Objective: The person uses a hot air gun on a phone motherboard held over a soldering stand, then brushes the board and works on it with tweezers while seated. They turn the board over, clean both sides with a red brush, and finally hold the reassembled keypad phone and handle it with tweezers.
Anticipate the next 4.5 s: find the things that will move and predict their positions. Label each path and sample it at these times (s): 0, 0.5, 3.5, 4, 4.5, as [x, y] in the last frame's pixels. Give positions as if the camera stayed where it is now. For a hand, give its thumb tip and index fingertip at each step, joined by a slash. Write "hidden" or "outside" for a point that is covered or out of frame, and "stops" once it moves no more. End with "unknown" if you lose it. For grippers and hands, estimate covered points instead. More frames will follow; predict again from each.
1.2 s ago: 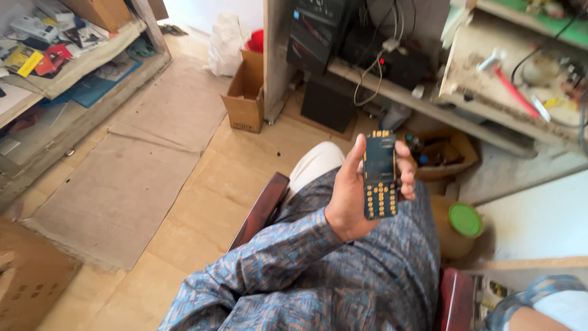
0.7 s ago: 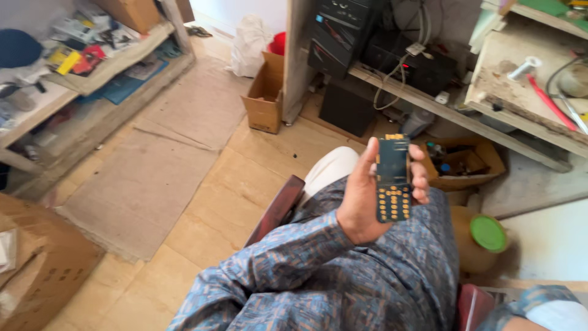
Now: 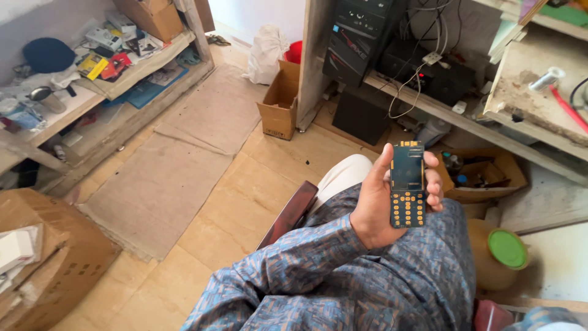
dark green keypad phone motherboard: [408, 184] [406, 183] [377, 201] [377, 205] [374, 213]
left hand: [385, 143]/[429, 167] [383, 142]/[428, 165] [359, 164]/[394, 184] [359, 169]/[397, 187] [361, 182]/[397, 196]
right hand: [461, 234]/[466, 216] outside outside outside unknown

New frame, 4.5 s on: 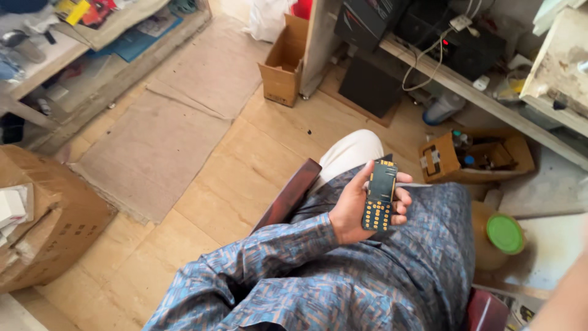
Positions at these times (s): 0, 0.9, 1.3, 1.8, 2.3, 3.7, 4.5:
dark green keypad phone motherboard: [380, 195] [371, 200] [374, 200] [377, 200] [378, 201] [376, 188] [368, 215]
metal tweezers: hidden [431, 210] [432, 212] [432, 211] [436, 216] [452, 229] [452, 280]
left hand: [369, 161]/[407, 179] [393, 218]/[394, 202] [391, 222]/[394, 204] [390, 223]/[394, 207] [393, 224]/[397, 207] [393, 206]/[398, 194] [355, 180]/[392, 198]

